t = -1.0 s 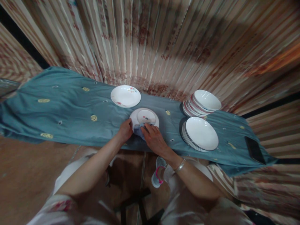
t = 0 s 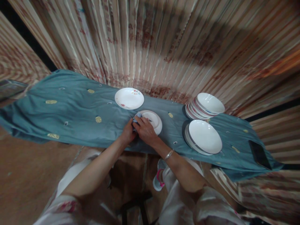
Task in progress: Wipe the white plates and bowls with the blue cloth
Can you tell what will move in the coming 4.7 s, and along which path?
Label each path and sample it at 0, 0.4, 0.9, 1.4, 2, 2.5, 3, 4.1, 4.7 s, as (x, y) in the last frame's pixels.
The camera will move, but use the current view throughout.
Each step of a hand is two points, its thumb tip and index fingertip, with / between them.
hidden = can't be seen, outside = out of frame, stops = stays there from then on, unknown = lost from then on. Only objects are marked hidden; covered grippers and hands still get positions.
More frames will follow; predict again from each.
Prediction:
blue cloth: (136, 119) (135, 116) (135, 114) (136, 112) (141, 110) (149, 110) (154, 112) (159, 121) (157, 129)
right hand: (135, 126)/(133, 124) (134, 121)/(132, 120) (134, 118)/(133, 117) (137, 114)/(135, 113) (145, 111)/(144, 109) (152, 112)/(152, 111) (157, 115)/(156, 116) (161, 124)/(161, 125) (160, 133)/(160, 129)

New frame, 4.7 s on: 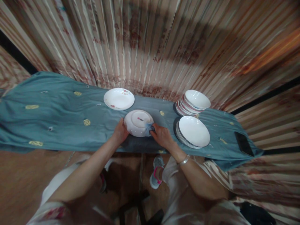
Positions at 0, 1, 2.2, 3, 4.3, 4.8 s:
blue cloth: (149, 128) (134, 136) (128, 122) (129, 117) (142, 118) (142, 122)
right hand: (151, 131)/(152, 128) (137, 137)/(137, 134) (129, 130)/(124, 126) (133, 119)/(130, 114) (146, 121)/(144, 117) (147, 125)/(145, 124)

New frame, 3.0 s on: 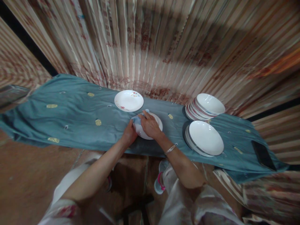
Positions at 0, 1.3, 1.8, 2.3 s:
blue cloth: (138, 119) (151, 121) (151, 124) (142, 128)
right hand: (142, 121)/(139, 115) (155, 124)/(152, 119) (155, 128)/(153, 126) (148, 131)/(143, 125)

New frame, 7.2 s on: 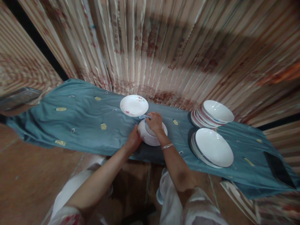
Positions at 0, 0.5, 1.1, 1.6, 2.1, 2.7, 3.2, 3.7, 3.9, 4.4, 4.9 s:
white plate with floral pattern: hidden hidden (152, 131) (152, 131) (152, 131) (152, 131) (152, 130) (154, 127) (155, 126) (157, 127) (159, 127)
blue cloth: (144, 117) (153, 116) (160, 122) (162, 128) (159, 134) (149, 137) (142, 132) (143, 128) (146, 126) (151, 120) (152, 120)
right hand: (148, 118)/(146, 117) (157, 118)/(156, 117) (164, 124)/(162, 122) (165, 133)/(163, 128) (163, 141)/(160, 132) (155, 144)/(149, 135) (144, 137)/(140, 130) (146, 131)/(143, 123) (149, 129)/(146, 121) (154, 123)/(151, 115) (158, 123)/(153, 115)

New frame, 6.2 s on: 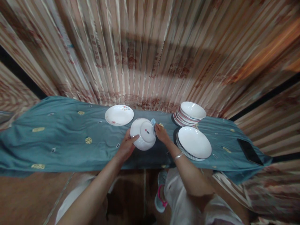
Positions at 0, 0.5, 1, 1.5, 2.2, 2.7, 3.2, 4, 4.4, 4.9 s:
white plate with floral pattern: (143, 134) (141, 135) (140, 132) (140, 124) (143, 136) (144, 141) stops
blue cloth: hidden (151, 129) (146, 139) (142, 141) (161, 132) (154, 134) (153, 131) (142, 128) (139, 123) (127, 138)
left hand: (140, 135)/(137, 126) (135, 132)/(133, 127) (135, 129)/(132, 125) (142, 131)/(137, 122) (140, 150)/(151, 146) (142, 157)/(149, 153) (133, 145)/(128, 134) (131, 141)/(132, 138) (127, 138)/(129, 139) (125, 137)/(128, 138)

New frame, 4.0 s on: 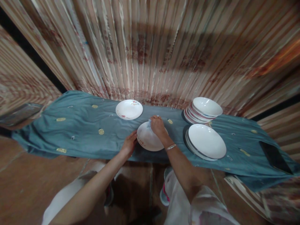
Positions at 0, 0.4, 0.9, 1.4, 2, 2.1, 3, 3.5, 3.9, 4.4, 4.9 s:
blue cloth: (150, 122) (148, 118) (135, 131) (136, 136) (145, 148) (148, 148) (164, 132) (162, 129) (157, 125) (154, 122) (150, 122)
left hand: (139, 134)/(140, 131) (136, 131)/(137, 132) (134, 130)/(137, 131) (134, 130)/(136, 132) (140, 138)/(137, 132) stops
right hand: (152, 120)/(150, 122) (144, 123)/(142, 124) (137, 133)/(134, 133) (138, 141)/(135, 142) (148, 148)/(143, 149) (151, 149)/(146, 150) (166, 138)/(161, 137) (163, 131)/(159, 130) (159, 126)/(156, 125) (155, 123)/(152, 122) (151, 124)/(148, 123)

